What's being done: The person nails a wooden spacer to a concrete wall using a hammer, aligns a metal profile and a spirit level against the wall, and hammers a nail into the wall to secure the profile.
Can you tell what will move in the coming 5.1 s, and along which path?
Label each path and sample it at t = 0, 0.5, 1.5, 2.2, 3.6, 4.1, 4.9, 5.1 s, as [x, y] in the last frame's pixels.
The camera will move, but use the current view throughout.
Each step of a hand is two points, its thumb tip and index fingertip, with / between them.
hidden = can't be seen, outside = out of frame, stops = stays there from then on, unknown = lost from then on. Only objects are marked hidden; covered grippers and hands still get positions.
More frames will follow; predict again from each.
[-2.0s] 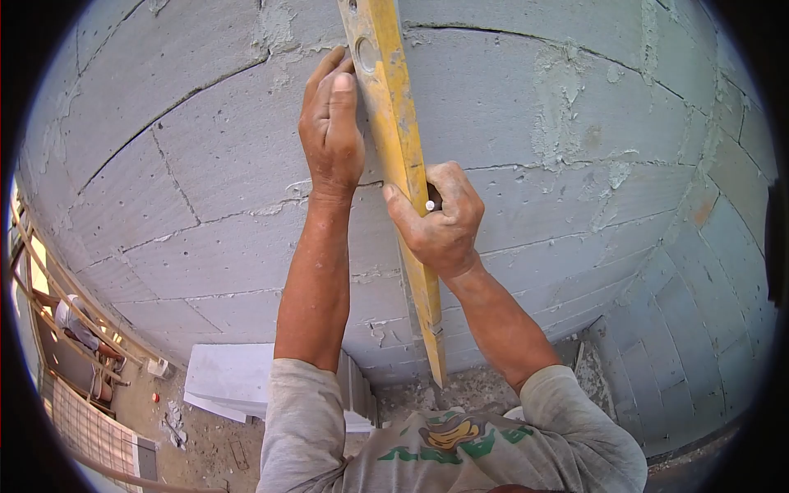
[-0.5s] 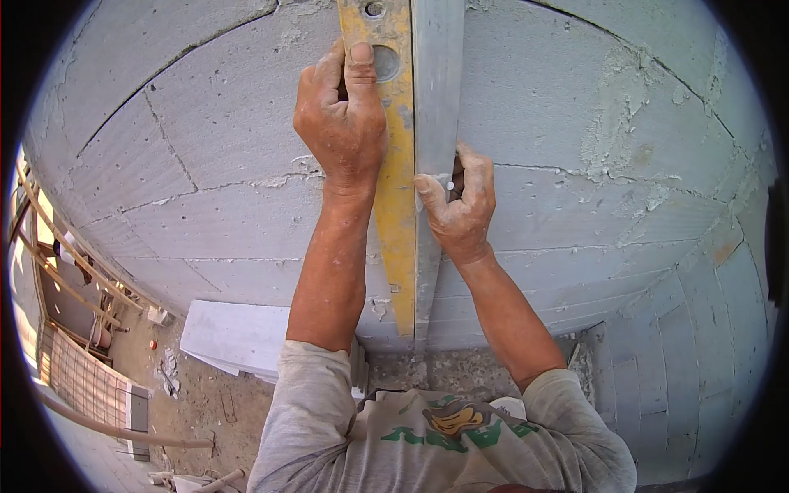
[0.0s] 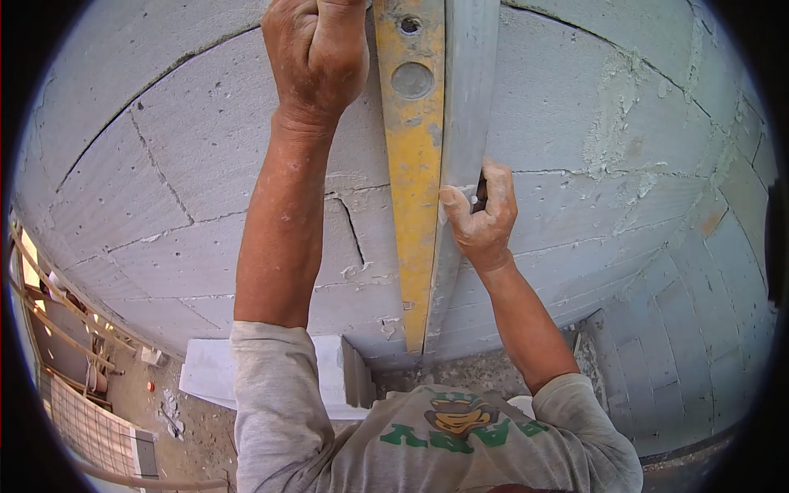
yellow spirit level: [414, 154] [403, 159] [417, 171] [429, 168] [422, 164] [424, 160] [424, 157] [429, 155]
long silver metal profile: [470, 86] [474, 114] [461, 116] [458, 117] [457, 116] [457, 117] [462, 115] [463, 114]
left hand: outside [413, 77]/[460, 67] [354, 37]/[404, 21] [434, 47]/[465, 57] [328, 40]/[372, 30] [365, 55]/[382, 22] [361, 54]/[381, 19] [402, 58]/[436, 33]

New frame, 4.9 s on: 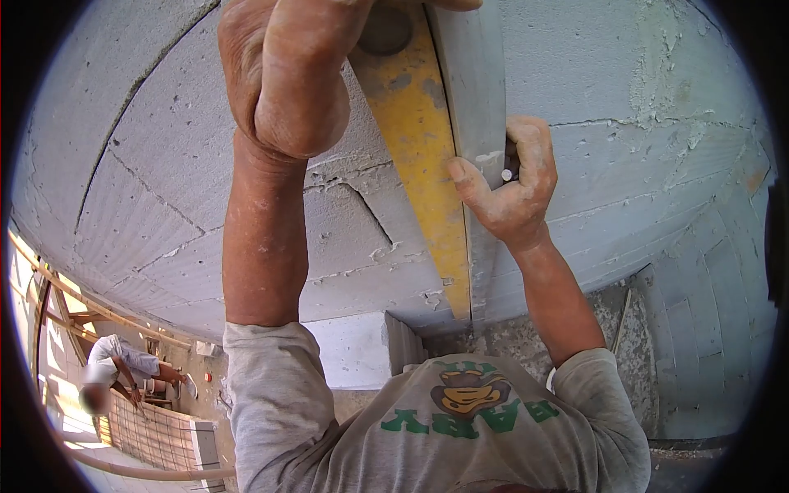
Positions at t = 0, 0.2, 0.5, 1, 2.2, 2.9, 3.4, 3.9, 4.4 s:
yellow spirit level: [415, 129] [412, 130] [416, 128] [420, 126] hidden [434, 126] [431, 128] [425, 142] [438, 115]
long silver metal profile: [472, 62] [472, 60] [474, 58] [472, 58] [470, 60] [492, 56] [489, 52] [484, 45] outside
long steel nail: [507, 175] [507, 175] [510, 175] [508, 177] [510, 176] [490, 309] [474, 369] [616, 144] hidden
left hand: [293, 15]/outside [322, 1]/outside [312, 4]/outside outside unknown
right hand: [452, 168]/[489, 126] [454, 167]/[488, 127] [454, 166]/[490, 124] [454, 165]/[493, 123] [452, 170]/[497, 122] [564, 172]/[528, 192] [464, 328]/[451, 349] [681, 163]/[643, 157] unknown

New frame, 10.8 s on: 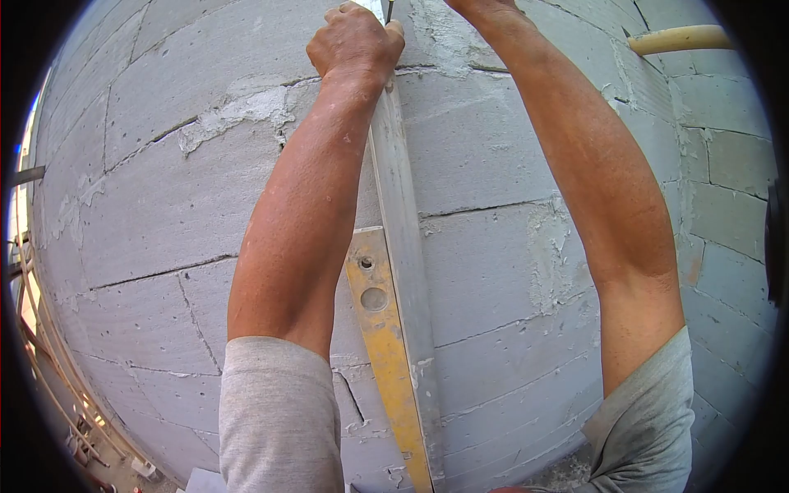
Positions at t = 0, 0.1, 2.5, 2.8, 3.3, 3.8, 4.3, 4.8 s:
long silver metal profile: [408, 277] [407, 280] [341, 278] [379, 274] [383, 274] [384, 271] [388, 274] [422, 303]
long steel nail: [390, 11] [389, 11] hidden [375, 9] [376, 7] [373, 19] [370, 38] [391, 220]
left hand: [396, 27]/[357, 23] [398, 28]/[357, 25] [414, 61]/[377, 37] [391, 25]/[346, 8] [406, 10]/[361, 24] outside/[368, 6] [384, 17]/[372, 14] [402, 111]/[410, 82]
right hand: outside outside outside outside/[518, 492] outside outside [502, 483]/[504, 479] [431, 438]/[449, 447]

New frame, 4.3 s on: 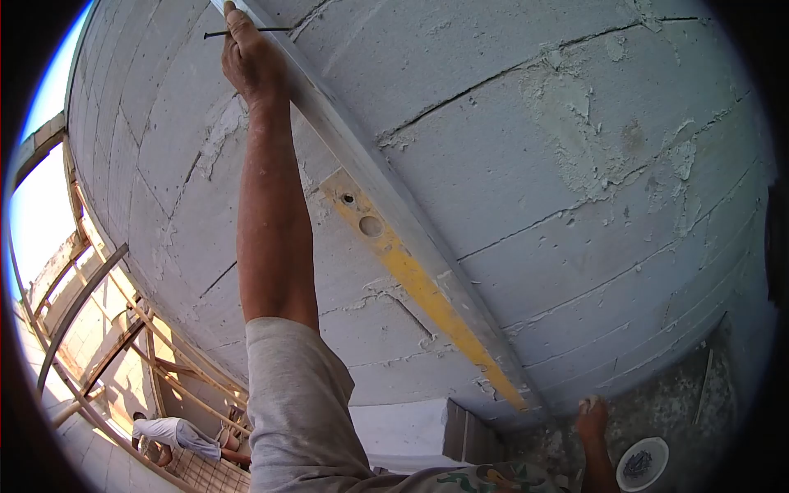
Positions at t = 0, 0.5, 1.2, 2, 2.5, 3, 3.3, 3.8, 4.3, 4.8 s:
long silver metal profile: [388, 197] [402, 222] [487, 324] hidden hidden [406, 357] [449, 323] [460, 299] [455, 281] [466, 274]
long steel nail: [248, 31] [338, 160] [461, 336] hidden hidden hidden [420, 312] [458, 322] [458, 308] [473, 301]
claw hammer: hidden hidden [553, 450] hidden hidden [568, 463] [590, 481] [549, 467] [413, 424] [414, 420]
left hand: [232, 20]/[241, 11] [252, 98]/[268, 56] [443, 313]/[470, 288] unknown
right hand: [582, 404]/[586, 399] [494, 352]/[515, 361] [567, 380]/[568, 393] unknown

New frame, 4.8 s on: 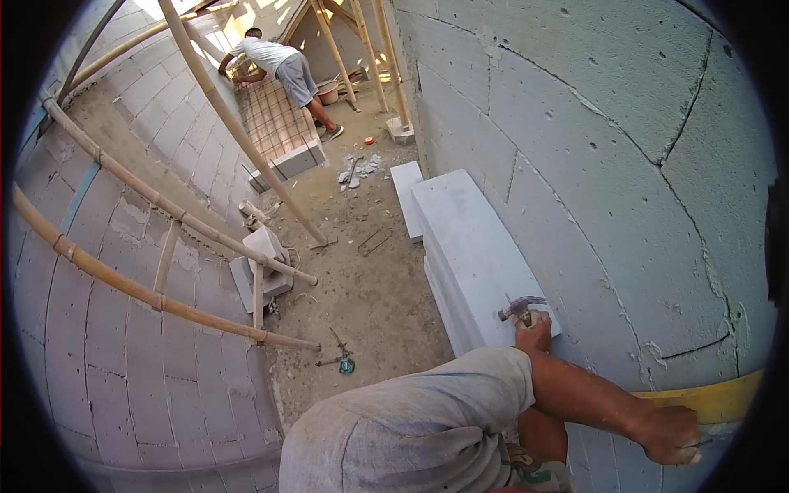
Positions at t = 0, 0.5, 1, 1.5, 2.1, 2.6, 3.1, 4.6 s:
claw hammer: [525, 316] [546, 431] [622, 492] [640, 464] [650, 469] [650, 467] [650, 459] [652, 457]
left hand: [688, 454]/[669, 459] [694, 459]/[674, 455] [702, 451]/[686, 455] [700, 453]/[688, 454] unknown
right hand: [516, 320]/[528, 315] [539, 419]/[548, 414] [623, 473]/[620, 483] [641, 445]/[640, 454] [649, 447]/[645, 455] [649, 445]/[645, 454] [651, 441]/[647, 443] [648, 441]/[643, 452]

